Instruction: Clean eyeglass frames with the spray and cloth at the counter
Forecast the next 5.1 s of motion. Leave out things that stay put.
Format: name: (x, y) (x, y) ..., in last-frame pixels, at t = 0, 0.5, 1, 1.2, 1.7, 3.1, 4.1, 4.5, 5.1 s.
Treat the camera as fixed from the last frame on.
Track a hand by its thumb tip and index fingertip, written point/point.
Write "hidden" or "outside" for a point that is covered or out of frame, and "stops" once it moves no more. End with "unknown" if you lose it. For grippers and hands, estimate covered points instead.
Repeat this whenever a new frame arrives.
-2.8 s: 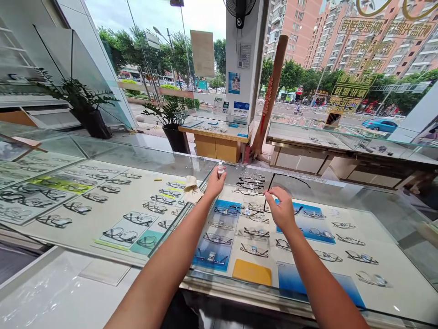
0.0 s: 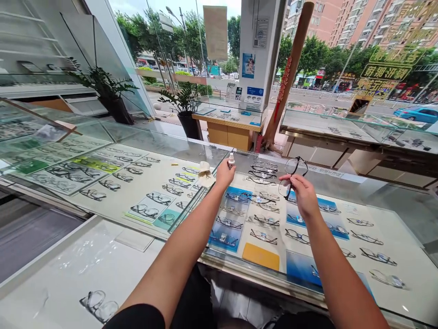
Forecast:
beige cleaning cloth: (205, 175) (194, 174) (207, 155) (227, 154) (262, 186) (258, 184) (256, 184) (270, 184) (270, 178)
black-framed eyeglasses: (292, 177) (291, 178) (292, 178) (291, 179) (293, 177) (293, 178) (292, 178) (283, 185) (278, 187)
left hand: (234, 167)/(233, 162) (213, 168)/(207, 161) (204, 146)/(201, 142) (222, 145)/(222, 141) (268, 164)/(267, 175) (267, 170)/(261, 174) (256, 171)/(253, 173) (265, 171)/(263, 172) (273, 173)/(266, 173)
right hand: (290, 178)/(283, 181) (289, 178)/(283, 182) (289, 178)/(282, 181) (289, 178)/(281, 181) (291, 176)/(284, 179) (290, 178)/(283, 181) (290, 178)/(282, 182) (281, 184)/(273, 190) (274, 187)/(271, 195)

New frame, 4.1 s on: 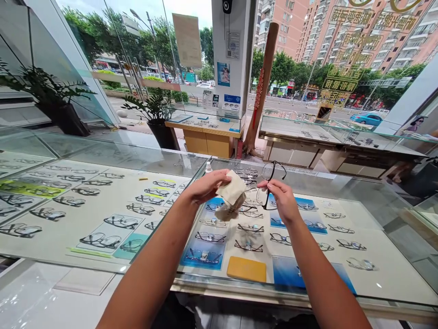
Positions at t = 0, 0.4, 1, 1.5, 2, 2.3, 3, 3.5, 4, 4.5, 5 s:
beige cleaning cloth: (231, 195) (246, 193) (247, 187) (251, 185) (250, 188) (247, 183) (249, 185) (250, 186) (247, 186) (247, 186) (251, 187)
black-framed eyeglasses: (270, 184) (261, 192) (257, 194) (256, 194) (254, 193) (254, 192) (253, 194) (255, 193) (254, 195) (254, 195) (257, 193)
left hand: (234, 180)/(230, 182) (242, 180)/(241, 180) (250, 180)/(245, 181) (251, 182)/(251, 191) (254, 185)/(253, 188) (248, 175)/(249, 184) (250, 178)/(249, 183) (254, 189)/(252, 181) (247, 176)/(246, 185) (253, 184)/(248, 185) (253, 187)/(255, 183)
right hand: (267, 184)/(261, 188) (259, 191)/(252, 198) (253, 195)/(251, 203) (253, 195)/(249, 203) (251, 196)/(248, 202) (251, 193)/(247, 199) (250, 195)/(248, 202) (253, 194)/(249, 199) (251, 195)/(248, 202) (251, 196)/(249, 204) (255, 192)/(252, 199)

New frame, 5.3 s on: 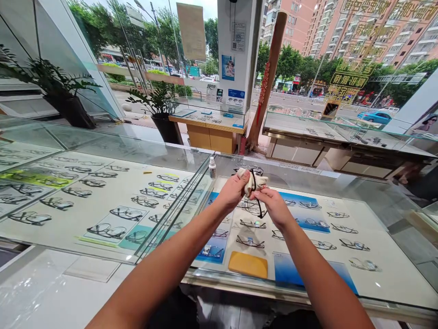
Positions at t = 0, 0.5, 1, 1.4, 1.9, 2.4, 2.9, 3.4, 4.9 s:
beige cleaning cloth: (251, 181) (256, 176) (265, 193) (262, 196) (260, 195) (263, 193) (260, 192) (261, 196) (263, 201)
black-framed eyeglasses: (256, 191) (273, 182) (277, 179) (270, 179) (269, 179) (269, 180) stops
left hand: (252, 172)/(255, 185) (247, 168)/(252, 169) (262, 183)/(265, 188) (265, 186)/(271, 188) (266, 184)/(265, 198) (268, 194)/(271, 188) (267, 191)/(271, 188) (265, 184)/(269, 189) (264, 187)/(267, 194)
right hand: (254, 192)/(252, 198) (274, 180)/(270, 186) (278, 179)/(271, 180) (270, 182)/(263, 187) (267, 182)/(259, 182) (268, 182)/(265, 184) stops

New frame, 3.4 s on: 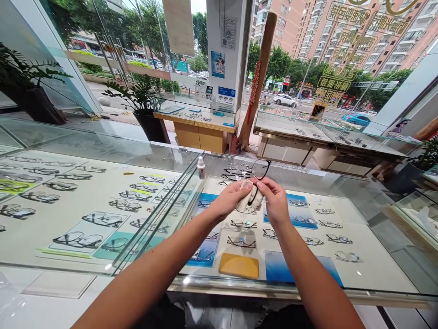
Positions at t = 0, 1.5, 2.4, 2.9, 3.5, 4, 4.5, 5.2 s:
beige cleaning cloth: (251, 197) (253, 202) (252, 203) (239, 177) (239, 181) hidden hidden (233, 193)
black-framed eyeglasses: (259, 182) (258, 184) (258, 183) (274, 173) (273, 174) (247, 181) (221, 206) (235, 194)
left hand: (255, 184)/(260, 190) (254, 188)/(257, 195) (257, 193)/(258, 195) (227, 159)/(234, 166) (228, 160)/(238, 166) unknown
right hand: (257, 183)/(255, 186) (258, 183)/(258, 185) (255, 183)/(253, 184) (277, 174)/(275, 175) (277, 174)/(273, 175) (247, 199)/(238, 200) (232, 219)/(224, 224) (244, 194)/(244, 199)

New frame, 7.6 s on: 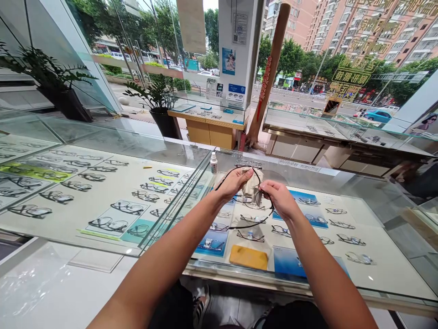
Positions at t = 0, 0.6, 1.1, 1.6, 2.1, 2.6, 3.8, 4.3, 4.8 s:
beige cleaning cloth: (253, 187) (255, 186) (261, 197) (265, 207) (262, 199) (209, 170) (179, 183) stops
black-framed eyeglasses: (257, 194) (265, 181) (262, 184) (262, 183) (263, 182) (277, 169) (281, 171) (282, 168) (270, 164)
left hand: (256, 171)/(254, 181) (257, 176)/(262, 180) (268, 185)/(263, 196) (272, 186)/(265, 196) (272, 190)/(261, 194) (207, 141)/(209, 150) (274, 192)/(274, 187) (262, 181)/(268, 178) (247, 165)/(248, 161)
right hand: (259, 185)/(258, 191) (272, 176)/(269, 180) (270, 177)/(268, 182) (268, 178)/(267, 183) (270, 177)/(268, 182) (284, 171)/(283, 173) (288, 169)/(283, 169) (285, 169)/(281, 166) (298, 167)/(297, 157)

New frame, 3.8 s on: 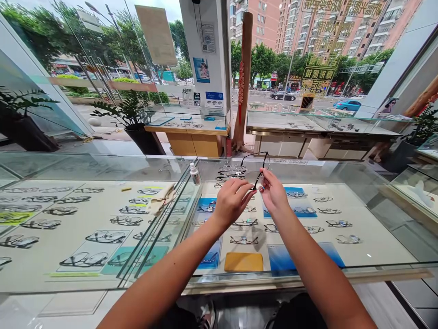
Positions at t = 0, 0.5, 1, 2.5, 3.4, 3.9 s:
black-framed eyeglasses: (259, 172) (258, 168) (245, 167) (236, 121) (241, 123) (242, 123)
left hand: (254, 193)/(254, 188) (241, 184)/(246, 181) (223, 171)/(225, 167) (191, 115)/(181, 101) (199, 118)/(193, 108) (200, 119)/(193, 108)
right hand: (264, 169)/(261, 169) (260, 170)/(258, 167) (272, 166)/(270, 156) (283, 125)/(279, 112) (288, 124)/(285, 113) (289, 121)/(286, 114)

